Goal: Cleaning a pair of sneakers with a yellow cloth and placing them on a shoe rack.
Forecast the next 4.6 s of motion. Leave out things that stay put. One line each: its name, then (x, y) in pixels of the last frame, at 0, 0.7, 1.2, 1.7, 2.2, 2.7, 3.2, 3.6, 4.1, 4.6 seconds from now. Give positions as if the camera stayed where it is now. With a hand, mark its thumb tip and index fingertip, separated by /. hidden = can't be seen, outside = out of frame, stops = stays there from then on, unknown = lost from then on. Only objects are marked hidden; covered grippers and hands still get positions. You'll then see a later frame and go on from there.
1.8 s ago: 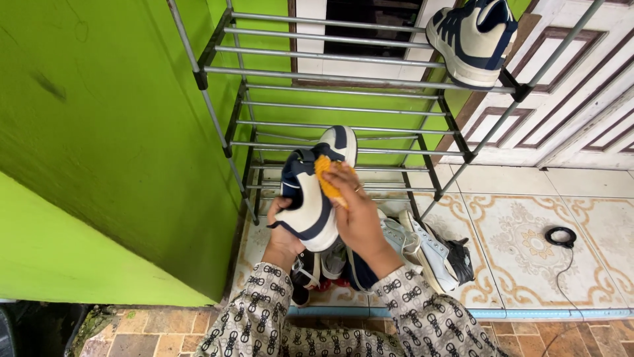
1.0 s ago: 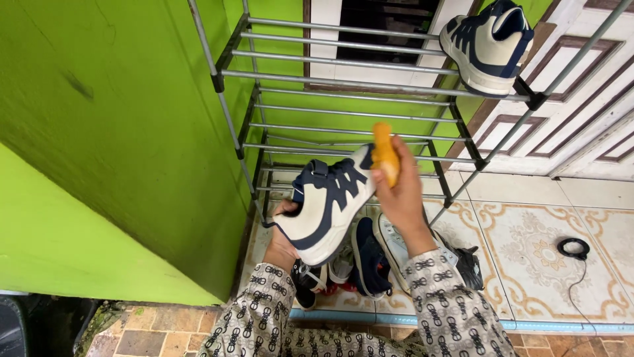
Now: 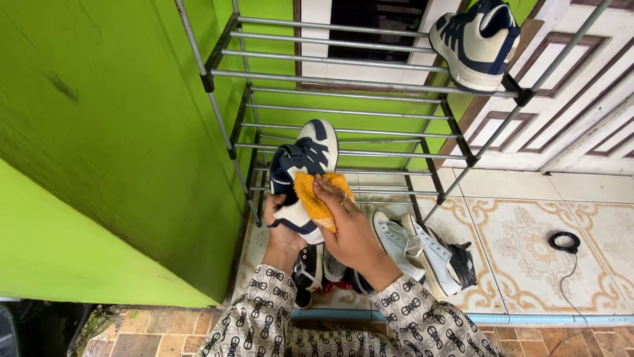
white and navy sneaker: (304, 174) (304, 178) (287, 171) (306, 172) (286, 187) (277, 179) (278, 187) (287, 183) (291, 193) (345, 229)
yellow cloth: (319, 196) (355, 176) (339, 189) (368, 194) (378, 189) (319, 203) (374, 190) (329, 200) (352, 222) (376, 157)
left hand: (279, 194)/(301, 180) (299, 192)/(276, 167) (304, 184)/(261, 177) (278, 181)/(263, 177) (266, 187)/(283, 172) (265, 189)/(294, 178) (251, 188)/(274, 171) (268, 191)/(302, 176) (262, 183)/(288, 178) (325, 204)/(343, 206)
right hand: (318, 221)/(316, 187) (361, 180)/(353, 174) (315, 205)/(333, 180) (357, 184)/(360, 174) (381, 176)/(377, 171) (313, 232)/(303, 197) (366, 199)/(361, 184) (314, 224)/(309, 191) (356, 213)/(354, 212) (373, 163)/(369, 165)

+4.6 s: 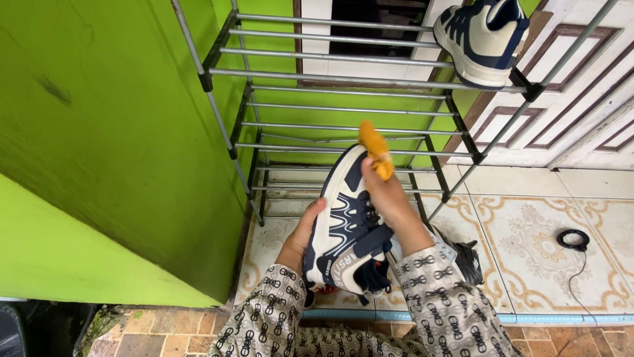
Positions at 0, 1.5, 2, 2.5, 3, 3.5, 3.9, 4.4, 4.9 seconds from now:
white and navy sneaker: (345, 224) (347, 226) (338, 230) (346, 226) (345, 228) (337, 221) (340, 218) (333, 217) (338, 216)
yellow cloth: (375, 151) (371, 155) (337, 177) (357, 156) (359, 159) (347, 178) (365, 154) (343, 181) (364, 157)
left hand: (324, 199)/(343, 201) (326, 203)/(348, 204) (318, 199)/(337, 194) (329, 201)/(345, 203) (326, 199)/(343, 203) (312, 193)/(338, 198) (313, 192)/(338, 194) (303, 190)/(328, 189) (307, 189)/(337, 190)
right hand: (373, 157)/(369, 159) (368, 162)/(369, 147) (330, 205)/(311, 186) (358, 160)/(356, 154) (346, 176)/(355, 154) (343, 189)/(342, 170) (357, 168)/(363, 170) (343, 191)/(346, 185) (367, 164)/(368, 159)

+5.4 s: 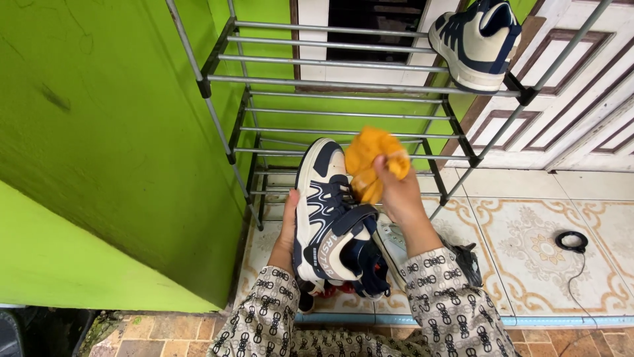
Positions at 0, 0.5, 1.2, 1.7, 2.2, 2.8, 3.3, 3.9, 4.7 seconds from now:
white and navy sneaker: (333, 218) (337, 226) (323, 219) (324, 203) (337, 206) (345, 203) (348, 202) (363, 194) (338, 212)
yellow cloth: (373, 162) (335, 160) (324, 191) (329, 196) (323, 187) (335, 181) (338, 176) (347, 188) (299, 166)
left hand: (294, 189)/(325, 194) (312, 192)/(339, 199) (293, 187)/(318, 179) (307, 189)/(327, 172) (298, 183)/(312, 168) (316, 177)/(315, 174) (349, 191)/(327, 161) (354, 200)/(351, 184) (301, 175)/(296, 161)
right hand: (371, 163)/(368, 153) (346, 179)/(335, 147) (326, 208)/(312, 181) (302, 246)/(308, 176) (360, 207)/(345, 199) (370, 210)/(350, 192) (367, 210)/(350, 196) (387, 204)/(370, 189) (365, 214)/(348, 210)

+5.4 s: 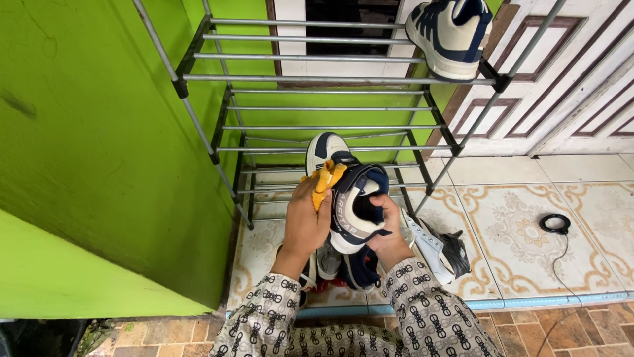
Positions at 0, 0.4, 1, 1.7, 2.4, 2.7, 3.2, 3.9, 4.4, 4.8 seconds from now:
white and navy sneaker: (345, 192) (326, 202) (353, 186) (327, 198) (330, 201) (317, 204) (337, 195) (346, 189) (351, 183) (327, 199)
yellow cloth: (326, 180) (263, 161) (328, 173) (258, 163) (298, 169) (260, 162) (307, 169) (320, 175) (328, 179) (289, 170)
left hand: (328, 190)/(326, 176) (266, 167)/(269, 159) (328, 185)/(333, 171) (274, 168)/(271, 162) (292, 196)/(294, 170) (265, 179)/(252, 157) (305, 196)/(306, 167) (321, 196)/(322, 174) (333, 199)/(325, 176) (294, 177)/(281, 157)
right hand: (373, 198)/(355, 189) (361, 207)/(346, 201) (376, 194)/(356, 182) (361, 201)/(343, 192) (356, 200)/(338, 196) (350, 205)/(333, 202) (360, 198)/(340, 191) (367, 194)/(347, 186) (369, 191)/(351, 181) (351, 202)/(333, 196)

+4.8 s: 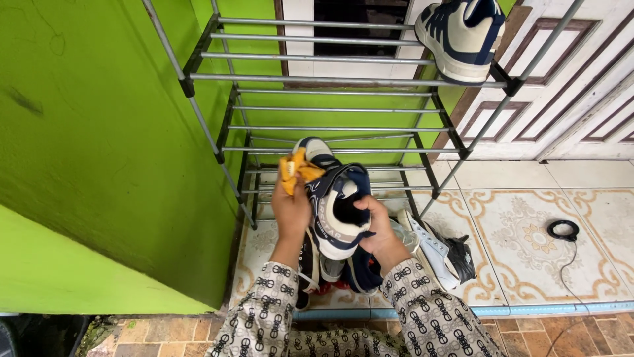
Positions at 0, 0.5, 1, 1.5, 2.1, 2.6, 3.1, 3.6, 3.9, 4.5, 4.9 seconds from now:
white and navy sneaker: (334, 198) (321, 210) (341, 191) (358, 183) (323, 210) (327, 211) (348, 190) (335, 191) (320, 203) (353, 185) (343, 197)
yellow cloth: (296, 170) (279, 164) (311, 169) (331, 183) (263, 163) (293, 166) (321, 175) (279, 174) (280, 165) (309, 174) (306, 162)
left hand: (302, 177)/(289, 156) (281, 173)/(272, 160) (308, 189)/(305, 167) (331, 200)/(332, 185) (266, 174)/(264, 165) (293, 184)/(293, 166) (324, 193)/(324, 180) (283, 181)/(290, 176) (284, 181)/(284, 171) (312, 187)/(319, 193) (310, 182)/(305, 157)
right hand: (358, 202)/(340, 196) (344, 210)/(328, 208) (361, 195)/(342, 188) (376, 191)/(360, 181) (354, 208)/(337, 206) (354, 207)/(339, 208) (368, 190)/(349, 183) (362, 191)/(346, 187) (343, 201)/(327, 199) (381, 188)/(360, 182) (366, 193)/(348, 192)

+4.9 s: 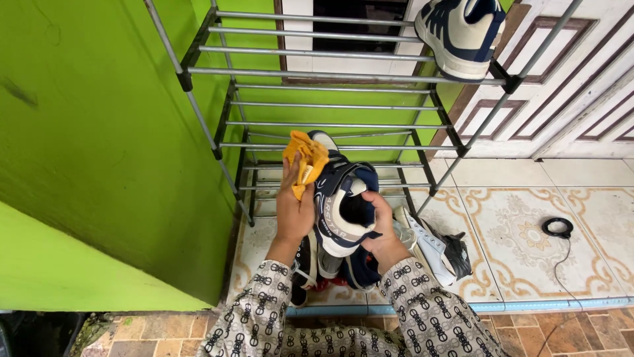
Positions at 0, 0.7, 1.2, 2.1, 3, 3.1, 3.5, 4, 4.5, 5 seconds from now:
white and navy sneaker: (342, 195) (338, 192) (359, 184) (364, 173) (346, 178) (340, 183) (319, 200) (320, 208) (314, 209) (333, 197)
yellow cloth: (305, 160) (284, 159) (331, 174) (338, 191) (321, 193) (313, 190) (247, 168) (277, 162) (270, 163) (296, 164)
left hand: (310, 180)/(304, 155) (286, 172)/(291, 166) (331, 195)/(333, 185) (349, 209)/(339, 185) (330, 196)/(331, 189) (320, 190)/(324, 189) (244, 174)/(248, 165) (286, 173)/(282, 159) (276, 175)/(273, 155) (303, 180)/(298, 167)
right hand: (365, 192)/(347, 191) (370, 192)/(352, 187) (382, 185)/(362, 178) (381, 180)/(361, 172) (368, 185)/(351, 180) (362, 186)/(345, 182) (348, 197)/(332, 197) (346, 207)/(331, 210) (343, 211)/(329, 215) (353, 197)/(336, 193)

